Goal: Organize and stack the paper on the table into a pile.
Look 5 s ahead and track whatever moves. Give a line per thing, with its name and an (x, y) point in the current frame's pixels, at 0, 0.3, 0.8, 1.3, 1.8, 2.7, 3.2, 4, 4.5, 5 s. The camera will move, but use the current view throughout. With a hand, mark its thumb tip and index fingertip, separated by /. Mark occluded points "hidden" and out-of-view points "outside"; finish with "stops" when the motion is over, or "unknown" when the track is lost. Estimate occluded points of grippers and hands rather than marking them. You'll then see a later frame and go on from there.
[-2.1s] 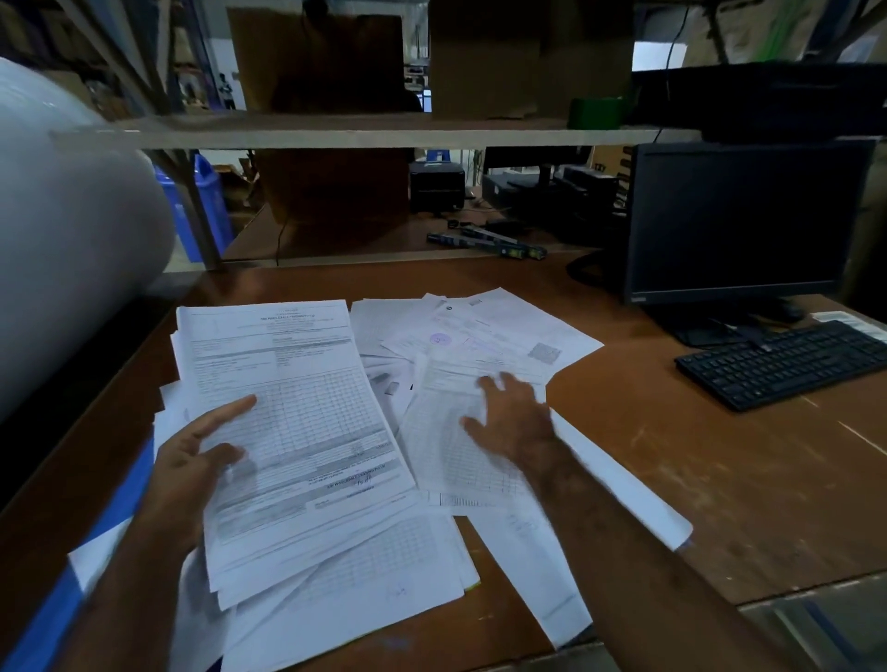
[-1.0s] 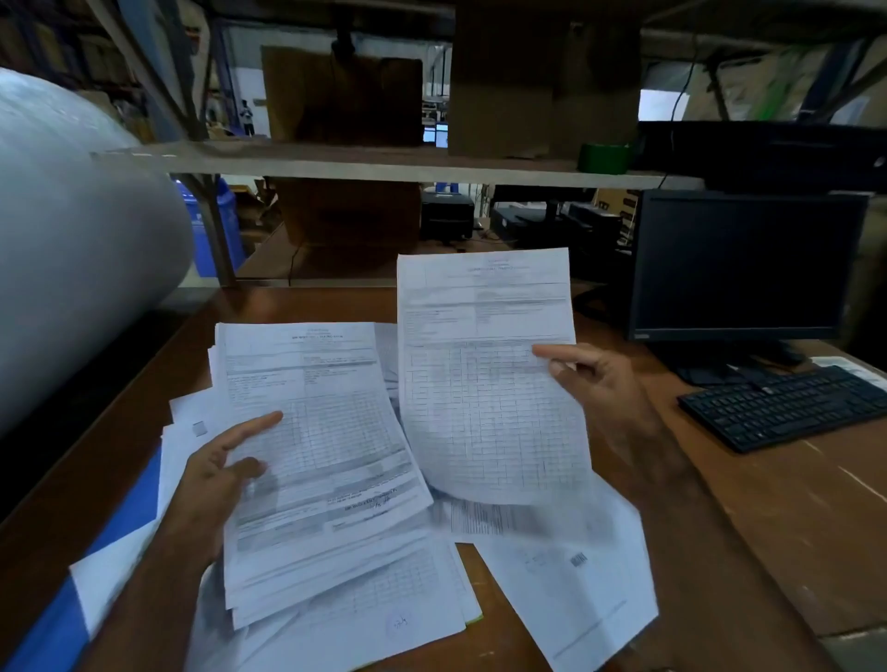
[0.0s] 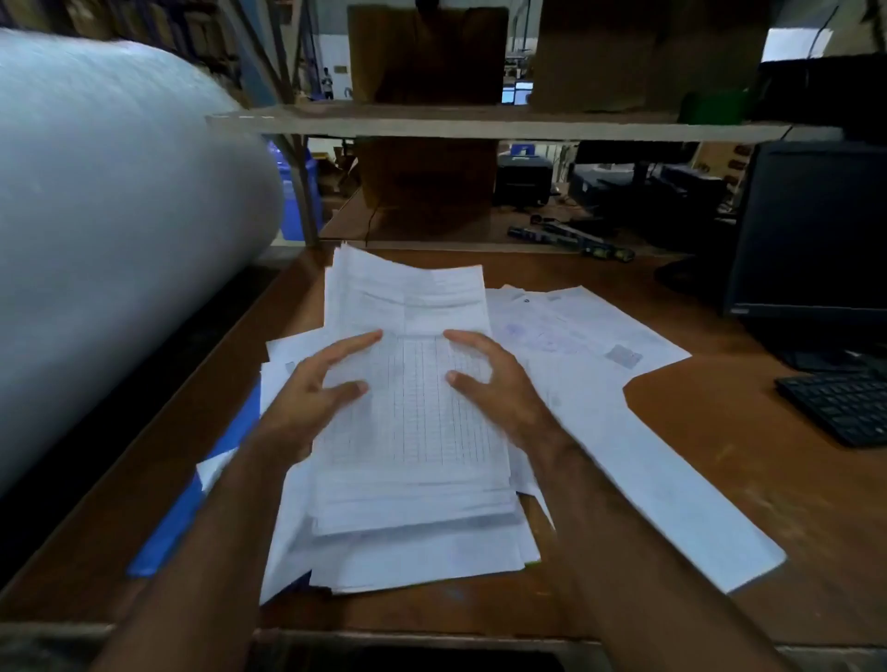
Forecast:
stack of printed papers: (412, 402) (186, 281) (247, 401) (254, 412) (278, 392) (233, 407) (271, 403) (310, 407) (318, 398) (256, 344)
form sheet with grid table: (413, 381) (182, 268) (249, 387) (257, 393) (282, 378) (236, 389) (273, 387) (312, 390) (320, 381) (256, 335)
grid table form with round stamp: hidden (336, 480) (427, 497) (410, 474) (412, 487) (448, 468) (465, 475) (503, 362) (509, 398) (498, 393)
left hand: (372, 375)/(376, 328) (166, 328)/(144, 266) (205, 419)/(201, 369) (220, 418)/(219, 372) (241, 400)/(244, 358) (194, 414)/(198, 368) (229, 415)/(232, 369) (270, 414)/(277, 373) (287, 402)/(292, 366) (248, 375)/(242, 339)
right hand: (448, 371)/(448, 334) (396, 412)/(401, 362) (475, 429)/(496, 402) (389, 406)/(422, 366) (403, 400)/(430, 362) (369, 398)/(396, 365) (453, 447)/(470, 380) (564, 338)/(568, 299) (537, 429)/(540, 429) (471, 415)/(489, 410)

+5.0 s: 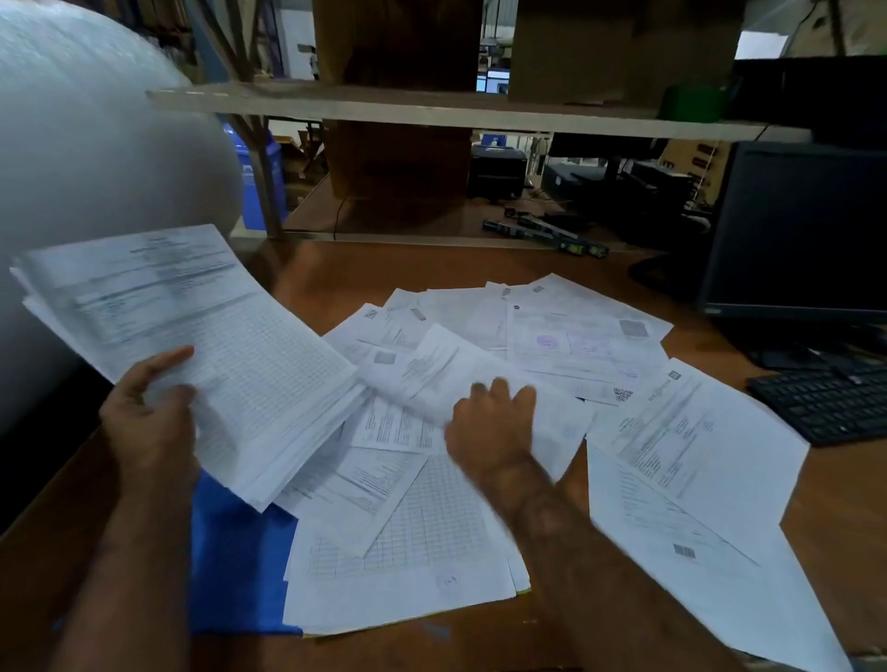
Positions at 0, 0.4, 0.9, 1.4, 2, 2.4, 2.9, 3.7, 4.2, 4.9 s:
stack of printed papers: (208, 353) (216, 355) (343, 411) (403, 418) (289, 373) (386, 390) (364, 406) (385, 421) (401, 435) (406, 449)
form sheet with grid table: (208, 344) (214, 345) (343, 397) hidden hidden hidden hidden hidden hidden hidden
grid table form with round stamp: (478, 402) (464, 435) (500, 323) (436, 380) (293, 350) (389, 364) (366, 377) (388, 396) (406, 407) (406, 435)
landscape printed sheet with square logo: (704, 450) (704, 450) (704, 450) (704, 450) (704, 450) (679, 448) (583, 447) (580, 431) (554, 429) (538, 271)
left hand: (199, 389)/(191, 349) (201, 386)/(192, 346) (299, 414)/(304, 360) (362, 383)/(349, 321) (247, 378)/(246, 328) (353, 387)/(355, 340) (327, 398)/(330, 349) (344, 419)/(353, 375) (359, 421)/(370, 382) (360, 418)/(362, 371)
right hand: (450, 424)/(469, 417) (463, 419)/(470, 360) (547, 272)/(543, 249) (465, 393)/(467, 341) (471, 385)/(483, 358) (520, 425)/(575, 416) (562, 431)/(626, 402) (552, 393)/(538, 367) (551, 385)/(574, 318) (584, 307)/(593, 248)

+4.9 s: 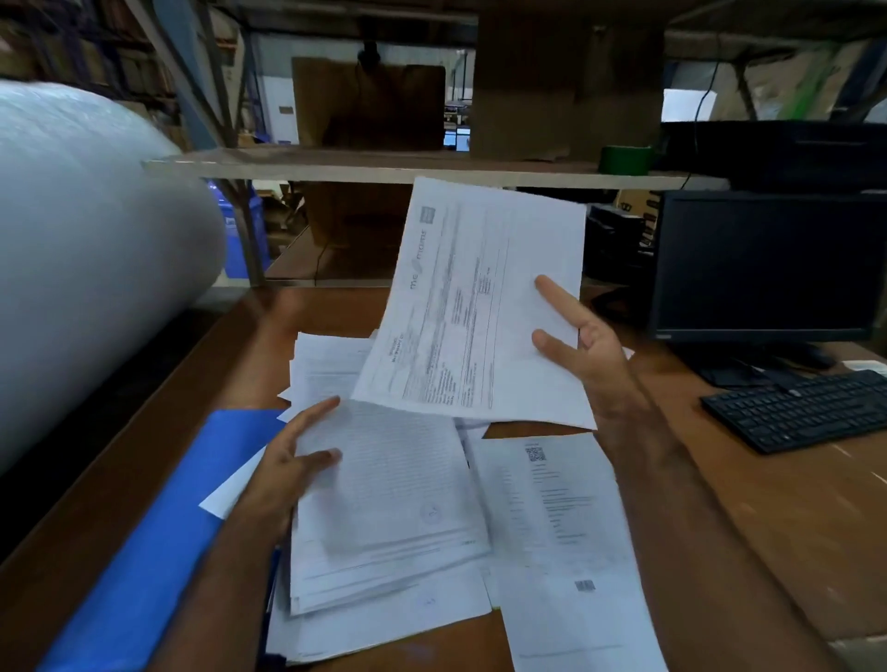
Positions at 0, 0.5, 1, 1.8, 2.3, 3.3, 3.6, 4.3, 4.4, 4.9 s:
stack of printed papers: (384, 478) (396, 476) (392, 456) (385, 469) (391, 465) (399, 467) (396, 449) (380, 445) (379, 448) (380, 456)
landscape printed sheet with square logo: (482, 308) (401, 423) (416, 385) (351, 380) hidden hidden hidden hidden hidden hidden
invoice with purple stamps and QR code: (628, 353) (628, 353) (553, 357) (418, 420) (389, 453) (385, 417) (390, 403) (408, 404) (413, 409) (408, 432)
bill sheet with centered QR code and barcode: (565, 547) (565, 547) (565, 547) (565, 547) (565, 547) (565, 547) (565, 547) (546, 516) (536, 498) (559, 504)
left hand: (340, 451)/(341, 405) (325, 385)/(350, 373) (357, 442)/(367, 404) (354, 433)/(363, 405) (347, 422)/(358, 407) (367, 437)/(332, 377) (354, 438)/(364, 399) (341, 457)/(352, 409) stops
right hand: (534, 337)/(539, 286) (442, 450)/(436, 399) (492, 397)/(514, 370) (483, 455)/(465, 456) (485, 466)/(459, 449) (449, 435)/(438, 404) (434, 419)/(428, 390) (518, 524)/(524, 442) (500, 503)/(516, 426) (553, 498)/(565, 440)

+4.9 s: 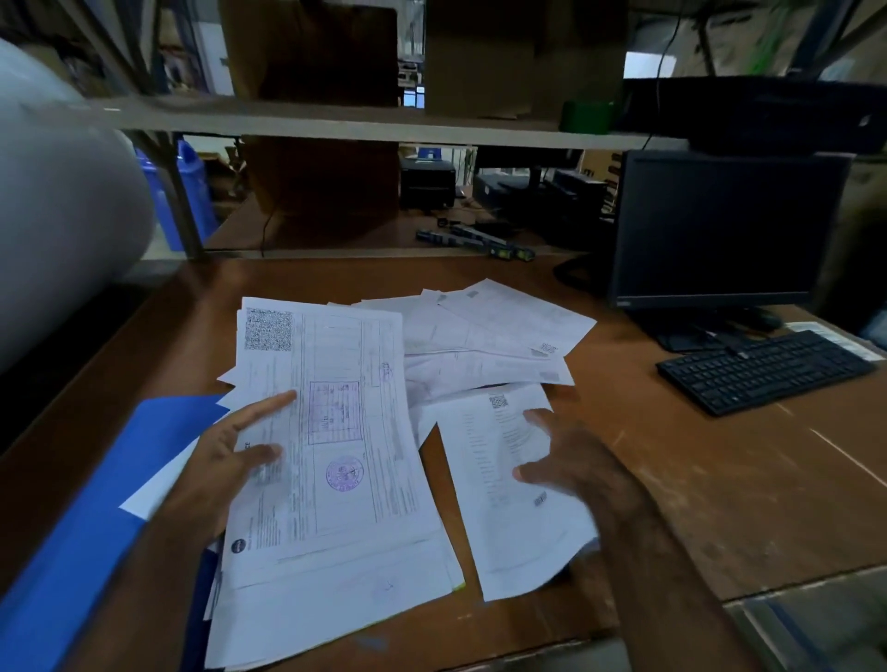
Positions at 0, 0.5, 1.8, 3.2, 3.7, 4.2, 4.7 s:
stack of printed papers: (330, 441) (327, 453) (337, 451) (321, 391) (297, 435) (302, 456) (313, 448)
invoice with purple stamps and QR code: (330, 427) (326, 438) (265, 483) hidden hidden hidden hidden
bill sheet with centered QR code and barcode: (516, 485) (488, 494) (360, 425) (335, 334) (309, 391) (296, 428) (302, 436)
invoice with corner QR code and right barcode: (516, 316) (516, 316) (516, 316) (492, 325) (458, 400) (462, 435) (471, 402)
left hand: (282, 448)/(294, 398) (286, 451)/(298, 403) (291, 430)/(274, 372) (289, 389)/(295, 356) (261, 428)/(270, 388) (256, 450)/(266, 408) (267, 450)/(279, 411)
right hand: (513, 473)/(525, 412) (494, 423)/(485, 378) (420, 414)/(417, 378) (432, 345)/(455, 321) (460, 409)/(494, 395) (462, 434)/(479, 390) (488, 384)/(480, 353)

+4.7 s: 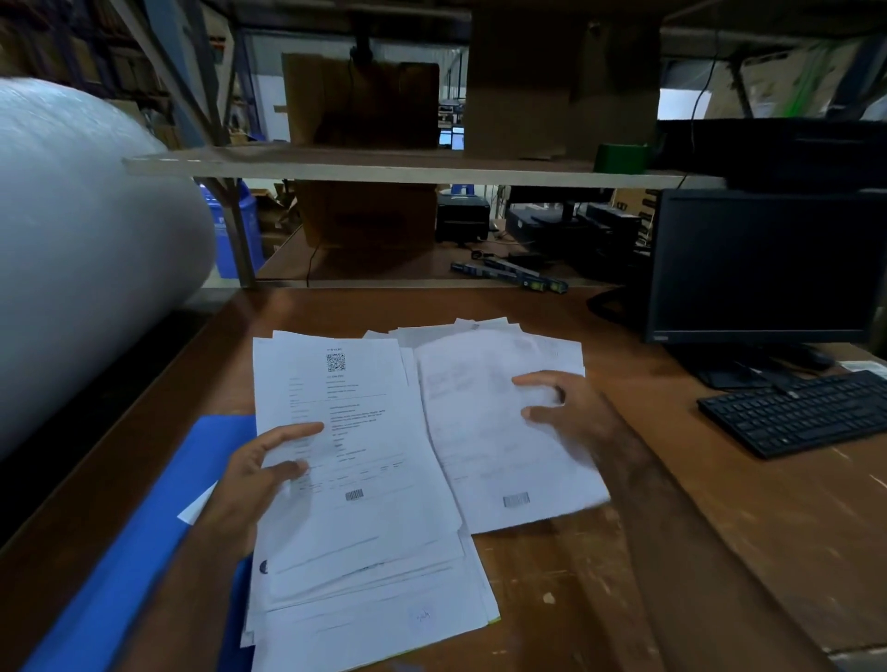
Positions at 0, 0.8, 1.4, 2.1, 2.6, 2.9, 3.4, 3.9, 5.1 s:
stack of printed papers: (353, 471) (383, 477) (387, 467) (372, 448) (360, 471) (364, 480) (372, 484) (409, 486) (326, 460)
bill sheet with centered QR code and barcode: (353, 457) (312, 459) hidden hidden hidden hidden hidden hidden hidden
invoice with corner QR code and right barcode: (506, 432) (436, 447) (389, 441) (376, 423) (368, 450) (368, 466) (375, 467) hidden hidden
invoice with corner QR code and left barcode: (523, 350) (523, 350) (523, 350) (503, 360) (514, 437) (518, 445) (487, 366) (417, 458) (332, 432)
left hand: (311, 470)/(323, 433) (343, 443)/(332, 386) (339, 444)/(351, 409) (335, 438)/(346, 408) (321, 454)/(331, 420) (319, 470)/(336, 435) (330, 463)/(344, 421) (349, 399)/(336, 369) (292, 443)/(295, 407)
right hand: (523, 415)/(515, 384) (470, 440)/(464, 402) (434, 404)/(437, 382) (455, 372)/(468, 373) (512, 444)/(549, 423) (540, 449)/(554, 411) (514, 404)/(510, 369) (456, 445)/(451, 408) (459, 451)/(491, 441)

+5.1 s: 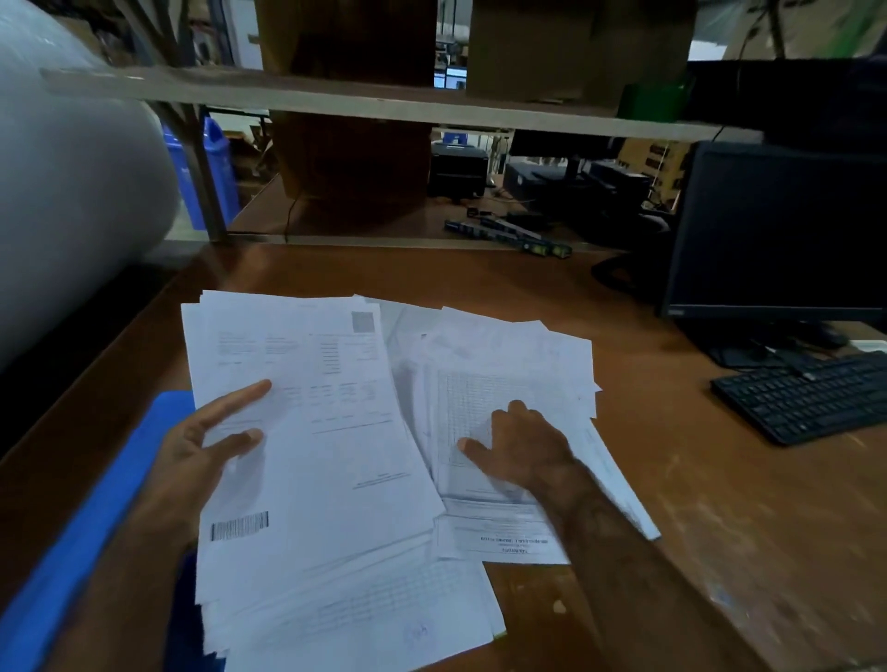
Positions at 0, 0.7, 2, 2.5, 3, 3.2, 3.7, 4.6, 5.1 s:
stack of printed papers: (308, 450) (308, 465) (322, 462) (330, 468) (334, 480) (336, 479) (353, 471) (350, 483) (343, 480)
invoice with corner QR code and left barcode: (312, 436) (315, 451) (328, 450) (334, 457) (337, 474) (340, 469) (269, 509) hidden hidden
form sheet with grid table: (499, 464) (511, 468) (490, 459) (516, 411) (530, 422) (527, 392) (407, 425) (354, 465) (348, 465)
densely printed shipping form: hidden hidden (582, 604) (582, 604) (582, 604) (582, 604) (582, 604) (530, 490) (541, 460)
left hand: (267, 431)/(269, 390) (265, 442)/(272, 399) (281, 440)/(294, 401) (284, 448)/(298, 406) (285, 464)/(303, 426) (289, 458)/(305, 418) (297, 438)/(302, 391) (296, 471)/(315, 426) (291, 473)/(309, 430)
right hand: (459, 437)/(494, 424) (533, 446)/(553, 405) (493, 427)/(544, 385) (535, 381)/(588, 295) (572, 394)/(580, 325) (555, 349)/(537, 287) (459, 398)/(436, 384) (525, 442)/(561, 395) (567, 418)/(578, 354)

